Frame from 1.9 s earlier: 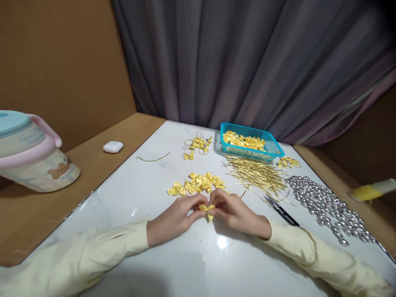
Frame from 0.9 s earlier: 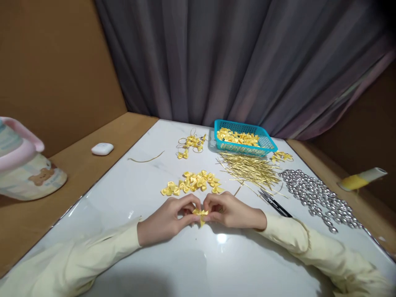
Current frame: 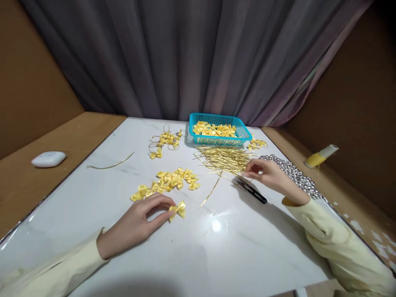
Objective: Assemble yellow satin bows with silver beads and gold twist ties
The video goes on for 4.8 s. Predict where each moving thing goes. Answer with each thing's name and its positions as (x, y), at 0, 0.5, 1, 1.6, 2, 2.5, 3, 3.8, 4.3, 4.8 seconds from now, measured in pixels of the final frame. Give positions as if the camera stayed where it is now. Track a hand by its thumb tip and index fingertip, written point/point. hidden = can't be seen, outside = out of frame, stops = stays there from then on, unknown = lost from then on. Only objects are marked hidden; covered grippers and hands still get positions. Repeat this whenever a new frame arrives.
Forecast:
left hand: (172, 212)/(175, 210) (171, 214)/(183, 193) (167, 209)/(176, 191) (172, 214)/(181, 191) (170, 212)/(177, 189) (171, 215)/(177, 190) (171, 217)/(176, 201) (161, 206)/(167, 207) (166, 207)/(162, 204) (163, 210)/(165, 217)
right hand: (243, 175)/(248, 176) (194, 181)/(189, 181) (184, 185)/(185, 179) (190, 184)/(178, 184) (200, 190)/(182, 190) (208, 204)/(180, 183) (201, 207)/(180, 196) (174, 194)/(181, 196) (158, 199)/(165, 199) (175, 173)/(176, 187)

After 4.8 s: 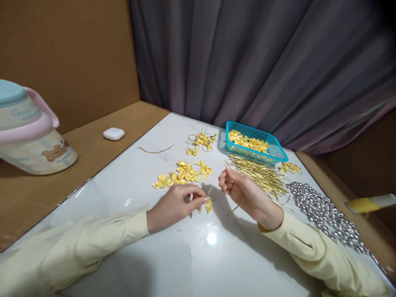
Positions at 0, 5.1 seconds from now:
right hand: (225, 169)/(223, 182) outside

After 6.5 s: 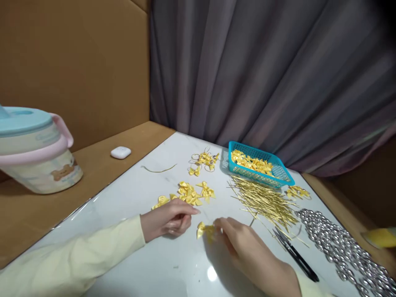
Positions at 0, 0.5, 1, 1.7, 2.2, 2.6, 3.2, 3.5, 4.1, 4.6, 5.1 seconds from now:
yellow satin bow: (206, 231) (208, 234) (205, 239) (206, 236) (209, 234) (210, 232) (210, 233) (209, 234) stops
left hand: (199, 211)/(179, 225) (203, 236)/(208, 233) (202, 234)/(202, 240) (203, 235)/(202, 238) (205, 233)/(205, 237) (206, 231)/(205, 235) (206, 237)/(210, 235) (206, 237)/(210, 238) (207, 233)/(204, 237) (206, 243)/(204, 234) (212, 239)/(203, 236)
right hand: (229, 237)/(218, 241) (214, 238)/(214, 236) (207, 240)/(213, 242) (211, 238)/(215, 237) (218, 237)/(217, 240) (218, 236)/(217, 238) (214, 238)/(215, 240) (216, 237)/(216, 243) (216, 234)/(216, 239) (218, 231)/(218, 236) (213, 244)/(219, 238)

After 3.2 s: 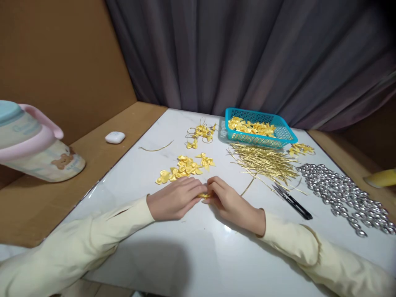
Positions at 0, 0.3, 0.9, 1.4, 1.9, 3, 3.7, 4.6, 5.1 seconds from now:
left hand: (200, 199)/(205, 197) (201, 199)/(205, 199) (201, 196)/(200, 199) (202, 204)/(200, 197) (206, 199)/(199, 199) (205, 197)/(199, 197) (203, 192)/(200, 199) (204, 185)/(199, 197) (204, 190)/(198, 200)
right hand: (209, 199)/(209, 200) (210, 198)/(211, 202) (211, 196)/(210, 199) (212, 193)/(213, 197) (208, 204)/(214, 198) (212, 194)/(213, 193) (209, 195)/(210, 197) (212, 182)/(214, 192) (218, 167)/(218, 166)

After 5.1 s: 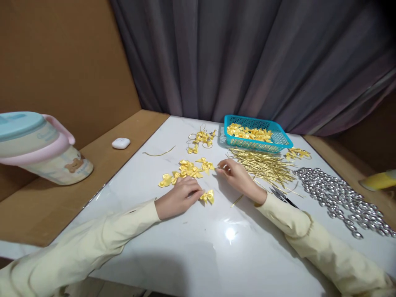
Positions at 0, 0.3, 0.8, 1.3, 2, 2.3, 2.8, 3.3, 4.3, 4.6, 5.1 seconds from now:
yellow satin bow: (207, 197) (206, 201) (206, 201) (206, 201) (206, 201) (206, 201) (206, 201) (209, 199) (201, 192) stops
yellow satin bow: (209, 167) (205, 167) (203, 189) (206, 198) (207, 201) (208, 199) (208, 195) (208, 195) (200, 188) (204, 183) (203, 189)
left hand: (204, 192)/(199, 201) (204, 190)/(197, 199) (202, 184)/(205, 181) (201, 194)/(202, 195) (204, 202)/(202, 202) (206, 198)/(200, 201) (207, 195)/(201, 196) (207, 192)/(200, 196) (201, 179)/(198, 189) (201, 181)/(202, 180) (199, 186)/(196, 184)
right hand: (218, 170)/(218, 170) (209, 163)/(210, 165) (209, 184)/(203, 187) (210, 194)/(213, 193) (211, 204)/(214, 199) (211, 200)/(216, 195) (209, 193)/(216, 190) (209, 190)/(207, 179) (202, 189)/(204, 190) (208, 179)/(207, 178) (207, 188)/(209, 183)

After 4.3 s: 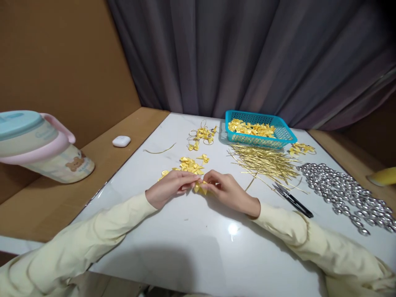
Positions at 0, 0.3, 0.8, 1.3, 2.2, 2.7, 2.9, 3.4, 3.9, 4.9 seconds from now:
yellow satin bow: (200, 189) (203, 187) (202, 190) (204, 190) (206, 195) (206, 195) (207, 195) (206, 200) stops
left hand: (201, 175)/(199, 186) (201, 178)/(202, 177) (199, 183)/(196, 181) (201, 194)/(199, 187) (202, 199)/(200, 193) (203, 199)/(199, 195) (204, 205)/(200, 193) (203, 196)/(199, 199) (204, 201)/(199, 201) (204, 201)/(199, 204)
right hand: (202, 185)/(204, 186) (208, 176)/(207, 174) (207, 185)/(209, 179) (208, 196)/(212, 187) (217, 200)/(212, 190) (210, 197)/(214, 193) (211, 191)/(215, 190) (206, 208)/(213, 197) (210, 205)/(216, 200) (214, 205)/(215, 202)

